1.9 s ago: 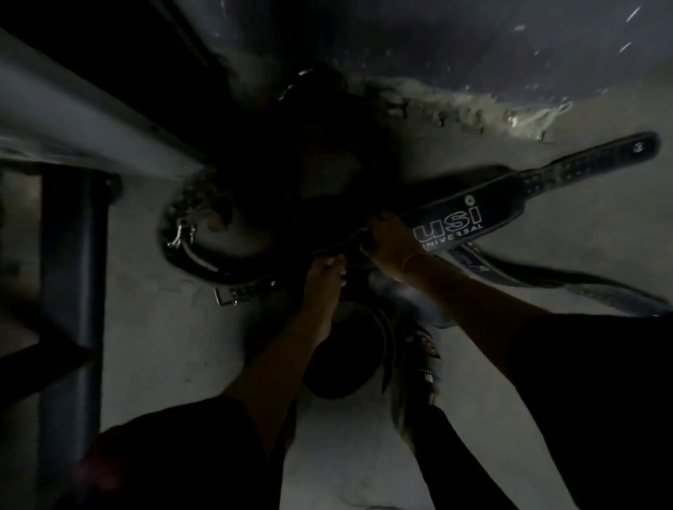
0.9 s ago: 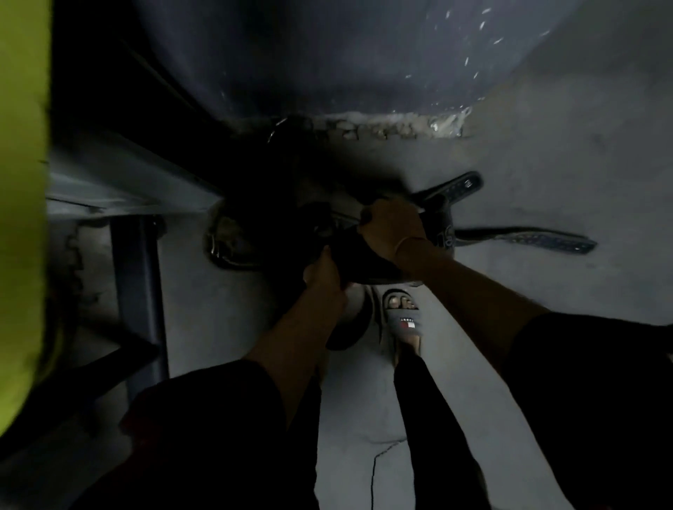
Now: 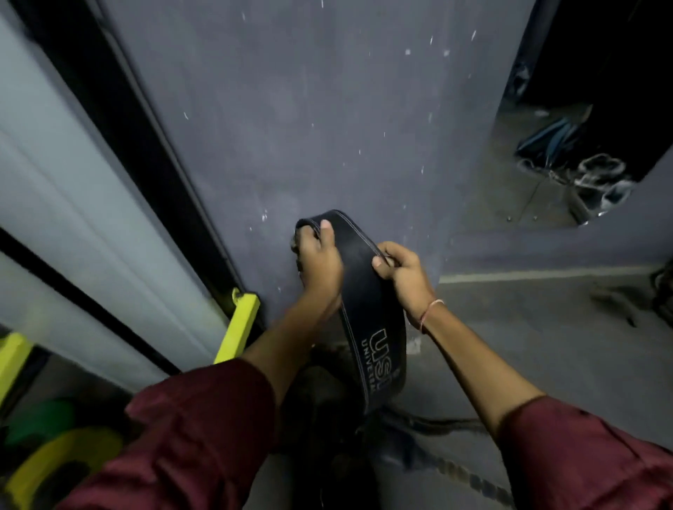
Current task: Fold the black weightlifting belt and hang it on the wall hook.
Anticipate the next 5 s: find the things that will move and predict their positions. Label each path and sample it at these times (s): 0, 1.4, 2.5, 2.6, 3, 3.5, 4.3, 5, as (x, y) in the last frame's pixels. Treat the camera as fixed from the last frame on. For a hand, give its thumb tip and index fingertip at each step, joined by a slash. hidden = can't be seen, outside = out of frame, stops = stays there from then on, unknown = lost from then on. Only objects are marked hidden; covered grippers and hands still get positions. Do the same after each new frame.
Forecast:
black leather USI weightlifting belt: (373, 321) (315, 174) outside outside outside outside outside outside
left hand: (324, 222)/(331, 235) outside outside outside outside outside (352, 135)/(332, 109) outside
right hand: (370, 263)/(373, 270) outside outside outside outside (323, 86)/(328, 51) outside outside

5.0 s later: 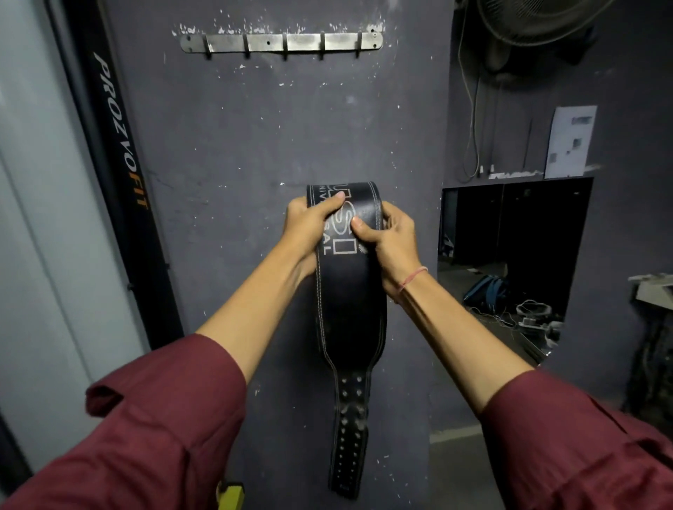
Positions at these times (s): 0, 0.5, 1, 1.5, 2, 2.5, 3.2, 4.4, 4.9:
black leather USI weightlifting belt: (347, 195) (329, 192) (345, 221) (366, 287) (361, 336) (357, 361) (388, 396) (364, 411) (356, 437)
left hand: (347, 199)/(346, 205) (329, 210)/(325, 200) (326, 229)/(331, 233) (344, 255)/(342, 233) (332, 234)/(337, 228) (356, 243)/(349, 221) (340, 204)/(342, 221) (341, 238)/(336, 236) (317, 236)/(331, 241)
right hand: (350, 223)/(354, 211) (351, 351)/(353, 329) (350, 236)/(354, 225) (359, 251)/(360, 249) (357, 307)/(358, 291) (356, 215)/(351, 221) (360, 280)/(363, 269) (351, 230)/(354, 226) (352, 241)/(350, 240)

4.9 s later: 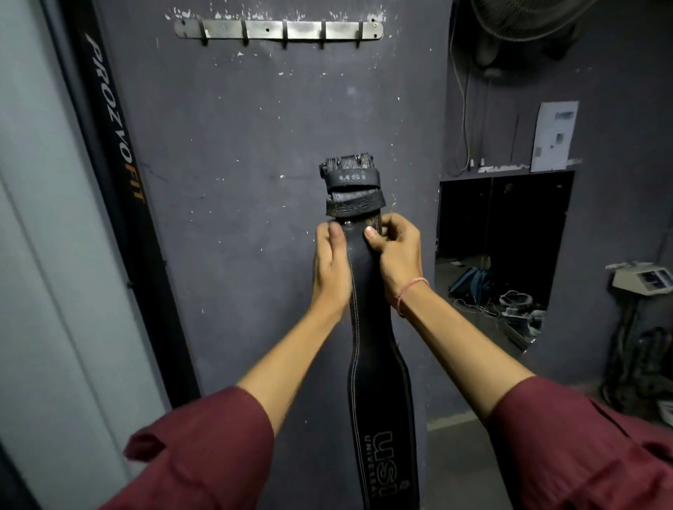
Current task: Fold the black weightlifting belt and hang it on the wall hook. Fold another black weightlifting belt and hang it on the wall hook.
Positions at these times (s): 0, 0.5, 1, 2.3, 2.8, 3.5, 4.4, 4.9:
black leather USI weightlifting belt: (383, 426) (353, 424) (349, 340) (354, 254) (352, 266) (367, 231) stops
left hand: (335, 227)/(348, 231) (329, 176)/(340, 182) (335, 138)/(341, 136) (346, 55)/(340, 68) (349, 158)/(343, 150) (315, 349)/(316, 348) outside outside
right hand: (367, 231)/(366, 230) (358, 238)/(353, 210) (373, 131)/(368, 132) (371, 49)/(364, 56) (358, 166)/(367, 143) (324, 352)/(323, 349) outside outside

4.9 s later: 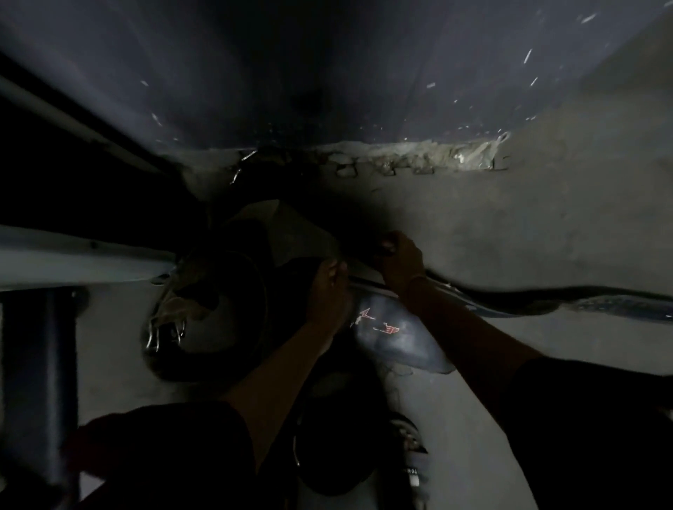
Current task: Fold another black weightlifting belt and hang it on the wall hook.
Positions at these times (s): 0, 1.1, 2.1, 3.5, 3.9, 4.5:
black leather USI weightlifting belt: (373, 252) (444, 308) hidden hidden hidden hidden
left hand: (341, 270)/(341, 265) (398, 231)/(374, 251) unknown
right hand: (375, 260)/(385, 243) (471, 261)/(465, 236) unknown

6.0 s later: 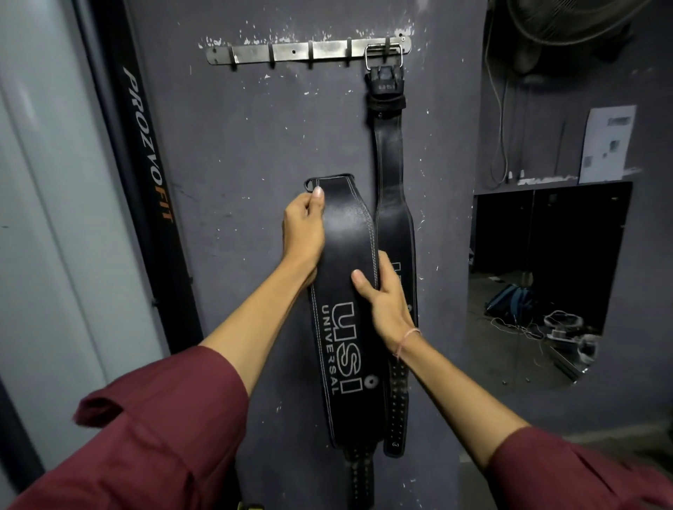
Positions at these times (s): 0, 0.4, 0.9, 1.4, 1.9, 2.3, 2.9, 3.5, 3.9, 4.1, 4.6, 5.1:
black leather USI weightlifting belt: (347, 305) (349, 285) (362, 266) (350, 275) (342, 286) (362, 326) (377, 391) (359, 393) (369, 426) (385, 420) (392, 431) (362, 438)
left hand: (318, 189)/(315, 214) (318, 268)/(317, 283) (360, 286)/(341, 280) (333, 224)/(326, 248) (310, 239)/(314, 261) (326, 240)/(337, 264) (331, 231)/(351, 238) (361, 198)/(367, 190) (355, 213)/(354, 210) (357, 210)/(340, 203) (343, 252)/(357, 258) (321, 200)/(326, 207)
right hand: (353, 273)/(354, 254) (346, 248)/(353, 242) (370, 234)/(370, 226) (350, 331)/(357, 290) (349, 287)/(350, 269) (363, 262)/(364, 248) (349, 292)/(351, 278) (364, 269)/(386, 278) (362, 259)/(368, 260) (363, 239)/(375, 256) (370, 256)/(383, 266) (353, 280)/(360, 274)

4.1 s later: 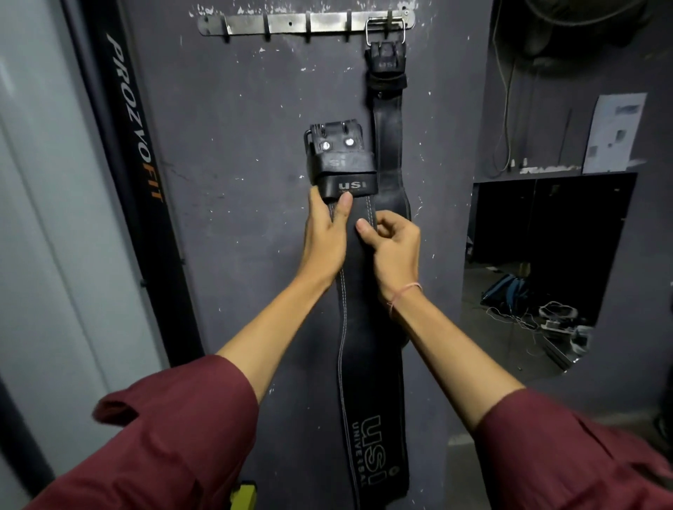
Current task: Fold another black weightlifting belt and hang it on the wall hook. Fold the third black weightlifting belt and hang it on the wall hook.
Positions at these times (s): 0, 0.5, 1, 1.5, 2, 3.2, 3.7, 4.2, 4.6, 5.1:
black leather USI weightlifting belt: (373, 405) (379, 416) (350, 422) (305, 442) (303, 399) (342, 229) (342, 253) (353, 256) (358, 267) (358, 267)
left hand: (349, 193)/(333, 185) (334, 236)/(349, 243) (313, 182)/(317, 189) (309, 203)/(302, 201) (309, 204)/(297, 189) (332, 32)/(336, 51) (338, 70)/(331, 74) (330, 217)/(333, 215) (323, 376)/(323, 375) outside
right hand: (355, 223)/(367, 241) (362, 240)/(374, 252) (344, 265)/(351, 259) (347, 179)/(345, 203) (344, 189)/(340, 187) (372, 20)/(371, 22) (357, 76)/(357, 64) (345, 224)/(348, 210) (337, 392)/(331, 385) outside

